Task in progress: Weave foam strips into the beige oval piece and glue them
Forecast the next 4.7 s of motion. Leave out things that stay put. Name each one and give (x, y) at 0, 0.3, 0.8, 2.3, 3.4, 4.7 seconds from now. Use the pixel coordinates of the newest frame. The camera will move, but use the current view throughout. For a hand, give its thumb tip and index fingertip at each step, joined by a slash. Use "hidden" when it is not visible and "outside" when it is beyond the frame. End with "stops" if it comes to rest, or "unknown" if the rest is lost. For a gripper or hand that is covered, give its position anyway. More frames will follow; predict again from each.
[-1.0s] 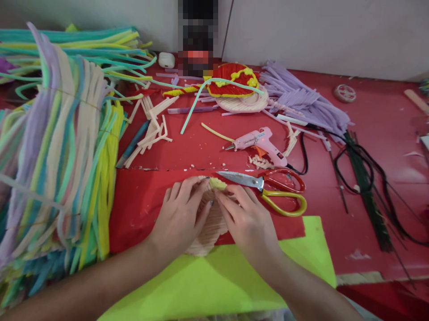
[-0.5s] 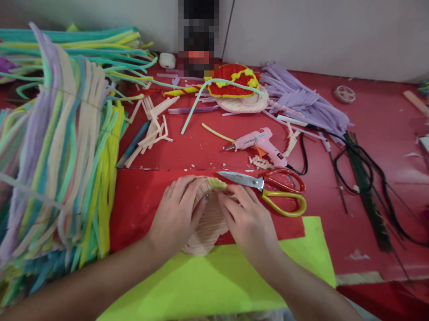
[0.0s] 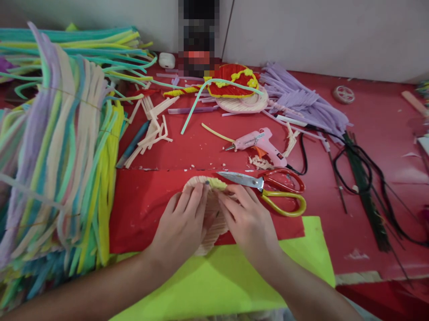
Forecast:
left hand: (205, 210)/(207, 187) (206, 209)/(207, 187) (201, 209)/(207, 186) (202, 211)/(207, 187) (196, 212)/(207, 186) (206, 208)/(207, 186)
right hand: (224, 201)/(216, 195) (224, 200)/(216, 195) (224, 201)/(216, 196) (225, 200)/(217, 196) (225, 203)/(217, 195) (284, 199)/(280, 180)

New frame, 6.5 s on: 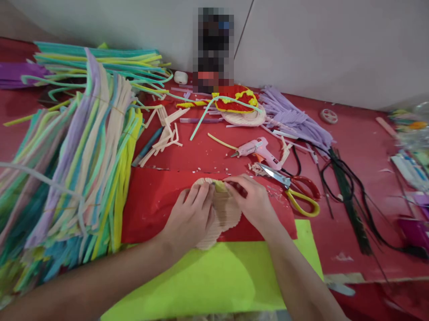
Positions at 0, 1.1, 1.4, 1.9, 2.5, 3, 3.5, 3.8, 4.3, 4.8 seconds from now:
left hand: (211, 205)/(213, 186) (208, 183)/(206, 177) (208, 184)/(206, 180) (208, 185)/(206, 182) (208, 184)/(205, 185) (207, 183)/(206, 179) (205, 185)/(206, 182) (205, 184)/(205, 184) stops
right hand: (228, 185)/(224, 183) (226, 186)/(225, 180) (223, 187)/(224, 184) (223, 187)/(224, 186) (222, 188)/(223, 187) stops

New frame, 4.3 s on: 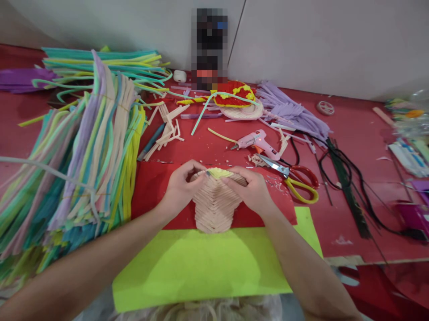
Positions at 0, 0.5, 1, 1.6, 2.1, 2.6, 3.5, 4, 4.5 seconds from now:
right hand: (223, 179)/(223, 176) (223, 179)/(223, 177) (223, 177)/(224, 176) (224, 176)/(225, 175) (223, 177)/(223, 176) (222, 179)/(222, 178) (223, 178)/(223, 177) (258, 155)/(255, 151) (265, 148)/(269, 148)

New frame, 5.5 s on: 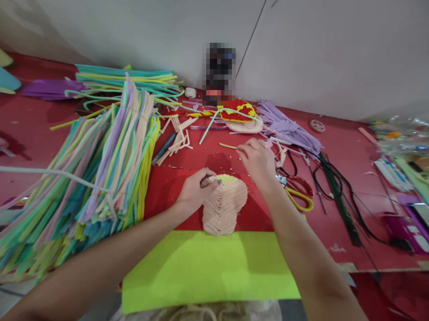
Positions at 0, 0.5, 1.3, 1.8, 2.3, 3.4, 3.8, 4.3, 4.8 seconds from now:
short pale yellow fuzzy strip: (231, 147) (224, 142) (263, 146) (258, 155) (255, 155) (262, 160) (260, 159) (279, 153) (277, 154)
left hand: (216, 183)/(215, 181) (216, 182)/(216, 180) (214, 182)/(216, 171) (213, 184)/(214, 172) (217, 188)/(217, 173) (235, 154)/(231, 155) (229, 149)/(227, 148) (226, 153)/(225, 154) (215, 154)/(219, 149)
right hand: (241, 150)/(237, 149) (225, 139)/(223, 143) (281, 148)/(281, 151) (275, 156)/(274, 161) (271, 158)/(272, 162) (278, 159)/(278, 161) (282, 158)/(280, 160) (294, 155)/(292, 160) (291, 156)/(289, 160)

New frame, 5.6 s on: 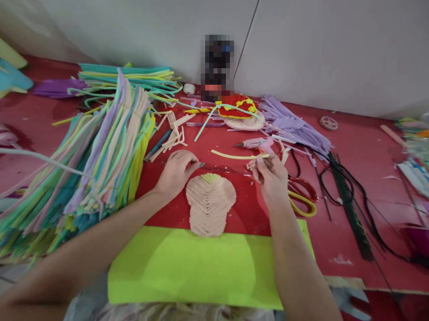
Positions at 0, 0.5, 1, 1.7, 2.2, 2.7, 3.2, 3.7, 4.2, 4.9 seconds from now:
short pale yellow fuzzy strip: (239, 158) (234, 160) (228, 164) (227, 169) (226, 171) (223, 177) (215, 172) (218, 174) (225, 173) (232, 170)
left hand: (198, 163)/(197, 166) (189, 157)/(187, 165) (201, 169)/(202, 156) (207, 177)/(208, 174) (206, 179)/(208, 177) (207, 189)/(213, 192) (207, 183)/(210, 183) (207, 184)/(212, 187) (210, 186)/(211, 180) (206, 183)/(200, 177)
right hand: (257, 158)/(260, 161) (251, 160)/(254, 161) (245, 162)/(248, 164) (228, 165)/(227, 171) (227, 166)/(226, 173) (223, 170)/(224, 177) (223, 171)/(223, 172) (221, 173)/(219, 176) (225, 171)/(233, 169) (234, 167)/(236, 168)

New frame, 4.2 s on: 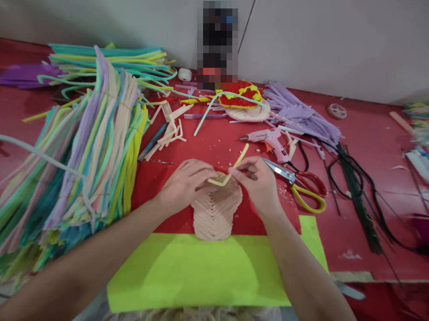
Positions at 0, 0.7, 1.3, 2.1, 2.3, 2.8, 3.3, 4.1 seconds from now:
beige woven oval piece: (215, 207) (215, 207) (215, 199) (214, 200) (213, 200) (212, 197) stops
short pale yellow fuzzy strip: (231, 172) (239, 168) (234, 170) stops
left hand: (215, 187)/(216, 180) (209, 183)/(202, 176) (207, 168)/(204, 166) (212, 177)/(208, 171) (212, 176)/(208, 172) (210, 174)/(205, 169) stops
right hand: (232, 170)/(240, 167) (241, 164)/(243, 166) (233, 170)/(234, 171) (231, 169)/(234, 174) (231, 169)/(233, 171) (232, 169)/(232, 164) stops

